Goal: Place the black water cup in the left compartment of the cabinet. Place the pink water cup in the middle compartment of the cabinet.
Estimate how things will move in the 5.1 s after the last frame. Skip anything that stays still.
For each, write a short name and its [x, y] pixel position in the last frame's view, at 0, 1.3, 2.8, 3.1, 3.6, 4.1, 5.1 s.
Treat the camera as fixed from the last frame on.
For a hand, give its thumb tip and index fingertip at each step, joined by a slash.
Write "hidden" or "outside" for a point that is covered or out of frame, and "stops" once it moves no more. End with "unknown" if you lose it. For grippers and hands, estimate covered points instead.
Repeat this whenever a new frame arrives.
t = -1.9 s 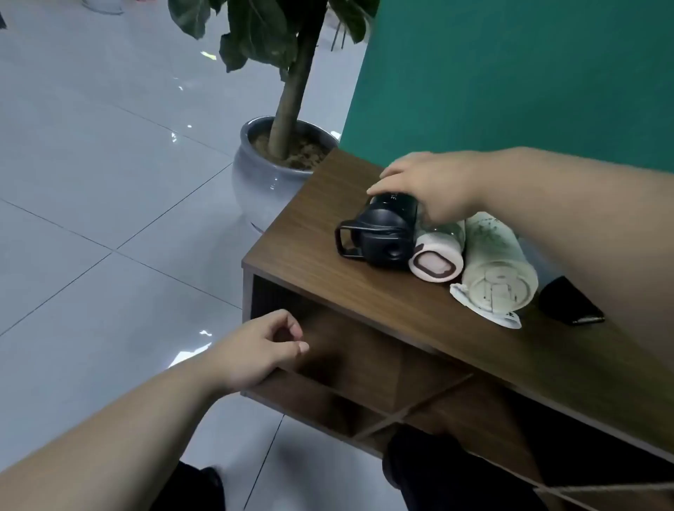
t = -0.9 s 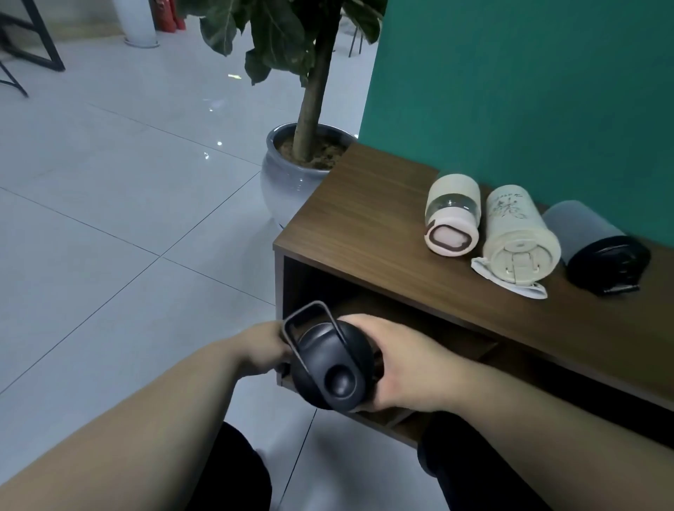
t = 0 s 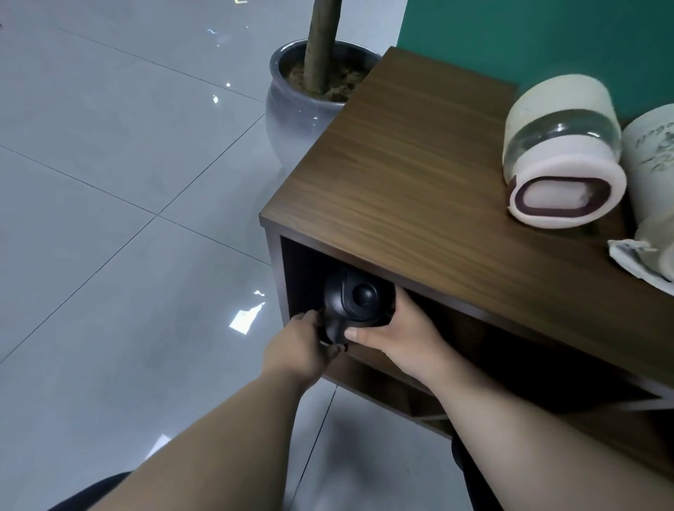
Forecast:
pink-lidded glass cup: [563, 151] [563, 151] [568, 138] [546, 153] [484, 427] [445, 357] [446, 345]
left hand: [341, 344]/[325, 328] [332, 341]/[322, 333] [402, 320]/[392, 328] [401, 333]/[392, 342] [394, 476]/[408, 408] [440, 406]/[425, 354] [423, 379]/[407, 328]
right hand: [351, 340]/[361, 298] [333, 342]/[376, 295] [524, 131]/[608, 159] [605, 159]/outside [519, 486]/[537, 355] [442, 373]/[468, 318] [435, 353]/[479, 310]

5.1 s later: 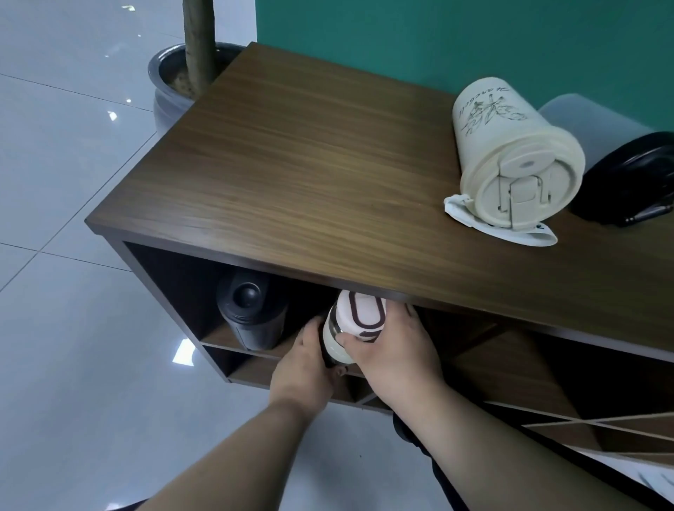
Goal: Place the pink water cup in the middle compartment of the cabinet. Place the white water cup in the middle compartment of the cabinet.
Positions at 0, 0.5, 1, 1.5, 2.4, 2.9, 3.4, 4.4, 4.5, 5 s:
white tumbler with strap: [513, 154] [513, 154] [513, 154] [513, 154] [504, 198] [537, 444] [496, 372] [476, 358] stops
left hand: [341, 363]/[321, 317] [335, 362]/[315, 306] [344, 376]/[315, 313] [401, 403]/[390, 381] [421, 387]/[418, 359] outside/[501, 421] [503, 428]/[470, 375] [475, 386]/[450, 348] [478, 387]/[454, 345] [479, 386]/[448, 346]
right hand: [335, 334]/[373, 285] [329, 334]/[379, 299] [342, 366]/[393, 293] [517, 346]/[555, 290] [630, 192]/outside outside/[608, 388] [529, 389]/[550, 334] [510, 383]/[520, 343] [508, 383]/[514, 340] [510, 382]/[519, 327]

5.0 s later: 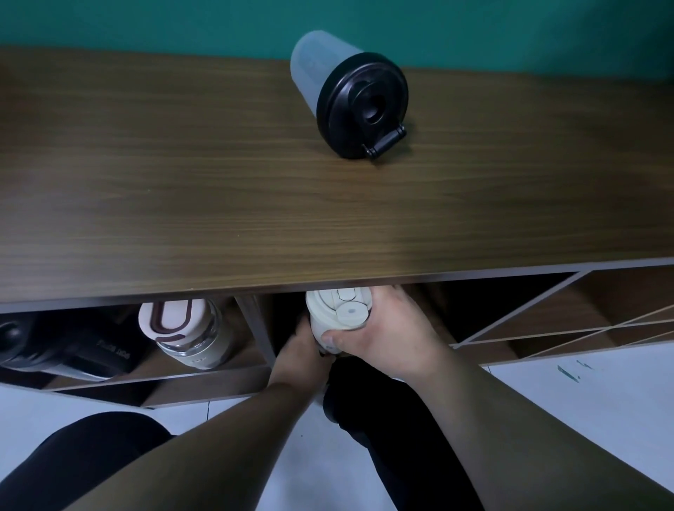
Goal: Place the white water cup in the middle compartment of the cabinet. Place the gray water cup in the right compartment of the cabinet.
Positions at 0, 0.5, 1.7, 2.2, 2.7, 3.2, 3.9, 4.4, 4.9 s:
gray shaker with black lid: [348, 93] [348, 93] [337, 87] [337, 122] [464, 339] [447, 342] [419, 317] [423, 317] [429, 317]
left hand: [347, 344]/[322, 314] [340, 354]/[321, 316] [287, 318]/[305, 270] [322, 346]/[344, 321] [413, 447]/[400, 343] [456, 394]/[435, 338] [420, 336]/[400, 324] [422, 341]/[396, 312] [431, 345]/[402, 305]
right hand: [319, 341]/[342, 281] [319, 349]/[347, 272] [314, 81]/[437, 75] [331, 104]/[427, 77] [576, 421]/[527, 244] [469, 388]/[496, 311] [419, 330]/[425, 283] [430, 327]/[434, 278] [429, 333]/[446, 277]

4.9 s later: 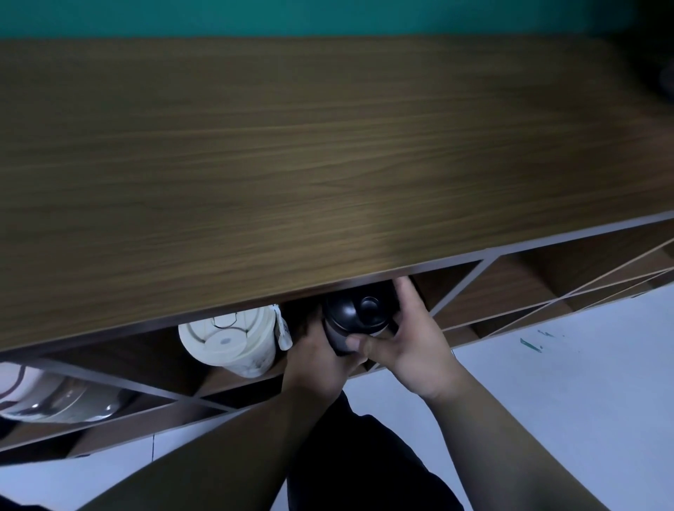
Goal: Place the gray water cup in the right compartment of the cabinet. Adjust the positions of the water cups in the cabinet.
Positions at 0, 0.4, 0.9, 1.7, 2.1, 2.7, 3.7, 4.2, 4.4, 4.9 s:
pink-lidded glass cup: [51, 394] [51, 394] [51, 394] [51, 394] [51, 394] [51, 394] [39, 382] [42, 381] [43, 380] outside
white tumbler with strap: [234, 340] [234, 340] [234, 340] [215, 338] [220, 336] [222, 340] [217, 343] stops
left hand: [366, 349]/[333, 308] [367, 343]/[344, 309] [360, 390]/[351, 355] [251, 378]/[227, 323] [247, 359]/[224, 326] [250, 374]/[225, 343] [74, 429]/[52, 381] [86, 417]/[54, 375] [85, 417]/[54, 374] [61, 467]/[65, 435]
right hand: [348, 343]/[366, 275] [346, 336]/[363, 277] [353, 357]/[402, 267] [173, 371]/[240, 295] [185, 360]/[237, 294] [182, 380]/[236, 309] outside/[9, 367] outside outside outside

